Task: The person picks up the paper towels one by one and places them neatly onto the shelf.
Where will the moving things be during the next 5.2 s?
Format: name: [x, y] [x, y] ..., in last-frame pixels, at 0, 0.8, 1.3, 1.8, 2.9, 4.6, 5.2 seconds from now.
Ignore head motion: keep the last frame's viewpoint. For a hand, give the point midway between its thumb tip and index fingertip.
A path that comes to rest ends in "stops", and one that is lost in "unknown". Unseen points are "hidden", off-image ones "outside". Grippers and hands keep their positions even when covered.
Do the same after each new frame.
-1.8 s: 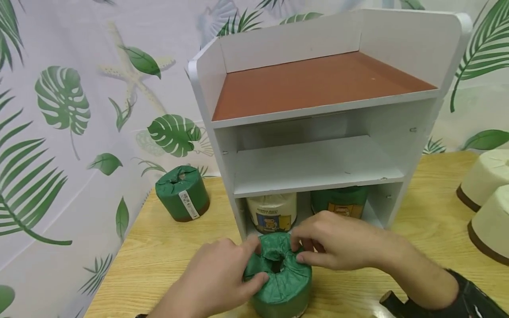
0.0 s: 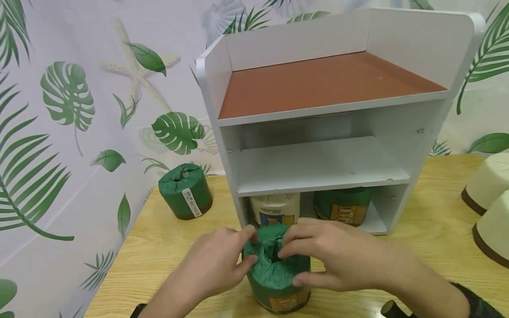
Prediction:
green wrapped paper roll: [278, 268] [298, 262] [386, 172] [363, 151] [360, 138] stops
cream wrapped paper roll: [495, 229] [495, 229] [495, 229] [495, 229] [495, 229] hidden [305, 270]
left hand: [263, 242] [249, 211] [248, 212] [248, 213] [281, 250] [306, 247] [291, 245]
right hand: [292, 261] [316, 271] [399, 200] [381, 149] [452, 130] unknown

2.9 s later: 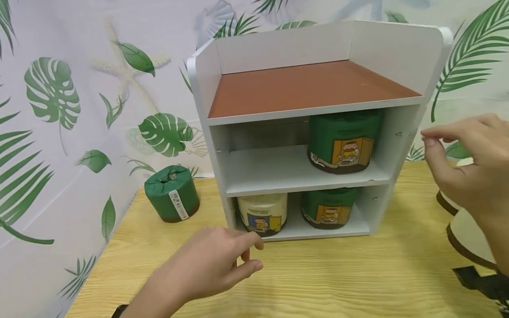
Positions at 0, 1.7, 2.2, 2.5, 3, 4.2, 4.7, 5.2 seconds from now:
cream wrapped paper roll: [476, 238] hidden [292, 270] [291, 269] [292, 269] [273, 277] stops
left hand: [268, 250] [292, 247] [277, 245] [273, 248] [278, 257] [258, 252] [256, 256] [258, 261]

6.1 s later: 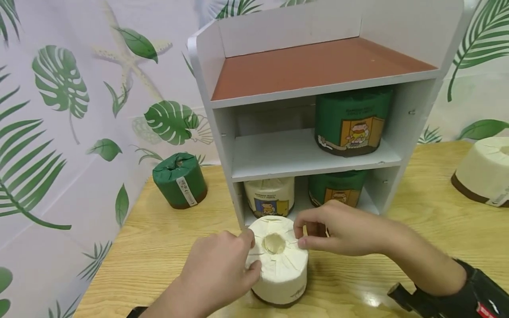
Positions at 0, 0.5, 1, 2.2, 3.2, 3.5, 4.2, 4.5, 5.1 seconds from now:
cream wrapped paper roll: [277, 261] [275, 259] [271, 259] [268, 261] [273, 144] [268, 139] [267, 133] stops
green wrapped paper roll: [180, 181] [180, 181] [180, 181] [180, 181] [180, 181] [180, 181] [180, 180] [180, 183] [189, 248]
left hand: [262, 248] [261, 240] [253, 240] [242, 202] [242, 195] [243, 194] [198, 176] [197, 180] [206, 237]
right hand: [302, 237] [297, 231] [298, 245] [277, 268] [287, 140] [275, 133] [324, 172] stops

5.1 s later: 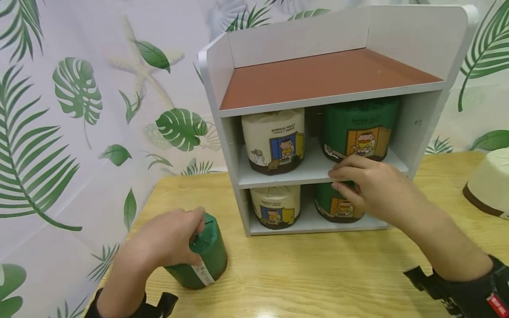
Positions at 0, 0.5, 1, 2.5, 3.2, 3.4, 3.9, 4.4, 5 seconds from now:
green wrapped paper roll: [196, 252] [265, 264] [277, 267] [277, 267] [278, 267] [278, 268] [278, 266] [279, 267] [275, 267]
left hand: [213, 242] [278, 264] [265, 248] [254, 233] [264, 239] [263, 240] [260, 238] [266, 250] [261, 248]
right hand: [332, 183] [332, 181] [292, 222] [294, 222] [292, 231] [292, 233] [291, 235] [297, 228] [297, 227]

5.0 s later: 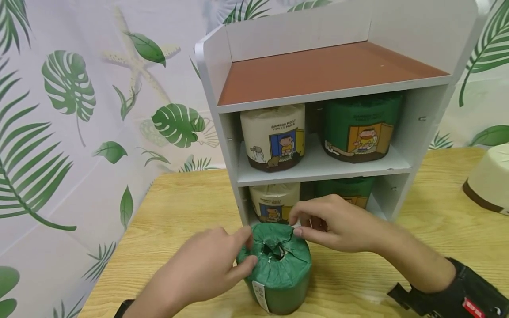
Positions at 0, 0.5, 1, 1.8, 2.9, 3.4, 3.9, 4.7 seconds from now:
left hand: [261, 247] [259, 245] [264, 252] [265, 251] [269, 249] [271, 247] [269, 239] [255, 230]
right hand: [297, 226] [299, 246] [297, 232] [301, 233] [296, 235] [291, 243] [295, 258] [291, 281]

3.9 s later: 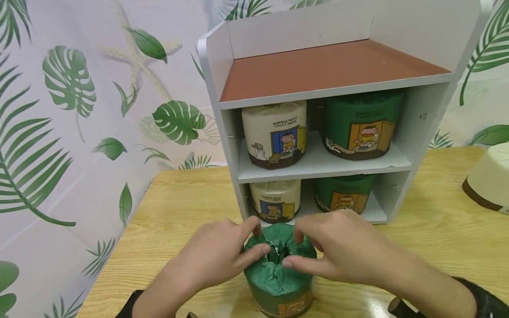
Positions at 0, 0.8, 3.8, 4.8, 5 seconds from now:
green wrapped paper roll: [280, 269] [279, 272] [265, 42] stops
cream wrapped paper roll: [491, 178] [491, 178] [491, 178] [446, 269] [391, 277]
left hand: [270, 235] [256, 226] [249, 206] [251, 217] [255, 219]
right hand: [295, 255] [291, 278] unknown

